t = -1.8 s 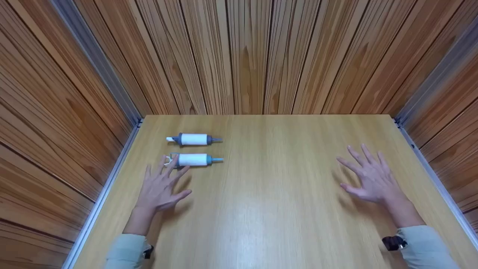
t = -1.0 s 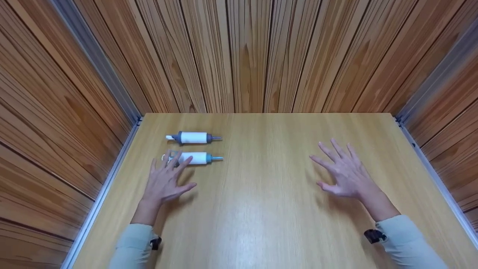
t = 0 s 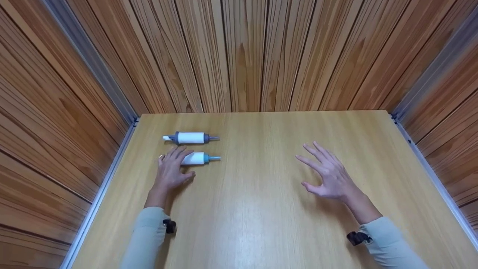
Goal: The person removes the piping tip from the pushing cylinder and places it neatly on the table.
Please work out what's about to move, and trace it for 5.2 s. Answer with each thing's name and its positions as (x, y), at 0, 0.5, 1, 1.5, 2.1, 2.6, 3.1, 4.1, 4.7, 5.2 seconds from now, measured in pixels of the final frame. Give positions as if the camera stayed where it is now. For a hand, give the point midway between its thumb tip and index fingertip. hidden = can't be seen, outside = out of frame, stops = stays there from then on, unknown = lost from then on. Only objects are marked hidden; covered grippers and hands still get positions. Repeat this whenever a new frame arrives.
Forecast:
white pushing cylinder with ring plunger: (188, 158) (188, 158) (188, 159) (188, 160) (193, 159) (203, 157) (216, 155) (239, 160) (252, 164) (255, 165)
blue piping tip: (210, 158) (210, 158) (210, 159) (208, 158) (214, 156) (225, 154) (241, 153) (266, 158) (280, 164) (283, 165)
left hand: (198, 162) (196, 160) (196, 159) (193, 159) (198, 159) (208, 158) (222, 156) (247, 160) (259, 165) (262, 166)
right hand: (303, 170) (306, 166) (304, 167) (308, 164) (304, 164) (299, 165) (296, 162) (287, 162) (282, 164) (282, 167)

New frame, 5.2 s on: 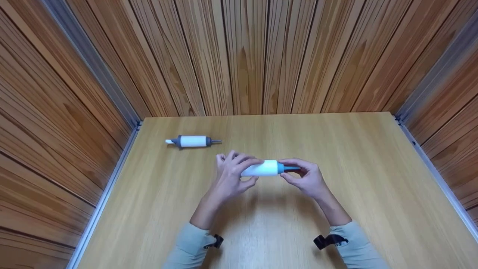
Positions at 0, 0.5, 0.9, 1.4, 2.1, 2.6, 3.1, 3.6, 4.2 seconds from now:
white pushing cylinder with ring plunger: (257, 169) (259, 173) (260, 175) (259, 177) (259, 179) (261, 181) stops
blue piping tip: (285, 168) (288, 171) (288, 170) (288, 173) (289, 178) stops
left hand: (265, 169) (266, 174) (269, 177) (269, 179) (269, 182) (270, 183) stops
right hand: (285, 170) (287, 172) (287, 173) (286, 175) (285, 178) (285, 179) stops

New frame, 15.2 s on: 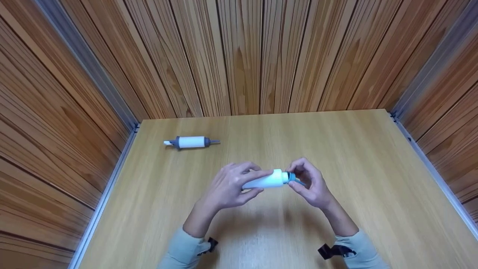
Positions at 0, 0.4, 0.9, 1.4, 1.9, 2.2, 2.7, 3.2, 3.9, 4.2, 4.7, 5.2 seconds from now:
white pushing cylinder with ring plunger: (262, 180) (259, 178) (256, 175) (256, 169) (256, 161) (255, 157) (252, 157) (248, 159) stops
blue piping tip: (294, 178) (291, 177) (299, 175) stops
left hand: (272, 183) (269, 181) (266, 177) (266, 169) (266, 162) (264, 158) (261, 158) (257, 160) stops
right hand: (292, 177) (293, 177) (303, 175) (307, 175) (309, 176) (309, 177) (309, 177) (308, 178) (307, 178) (306, 178) (304, 176) (303, 176)

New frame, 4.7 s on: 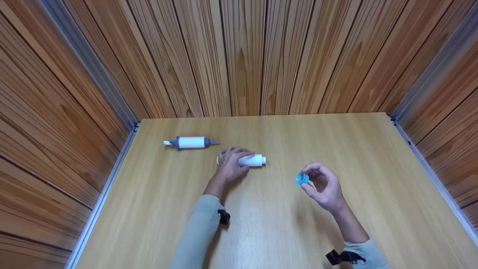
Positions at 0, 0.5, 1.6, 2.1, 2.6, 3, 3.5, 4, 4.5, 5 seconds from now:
blue piping tip: (302, 179) (303, 178) (299, 176) (294, 174) (289, 171) (285, 170) (281, 172) stops
left hand: (256, 160) (256, 159) (253, 161) (259, 162) (264, 163) (270, 166) (274, 169) (276, 172) stops
right hand: (305, 179) (303, 178) (298, 177) (293, 174) (289, 171) (284, 171) (281, 172) stops

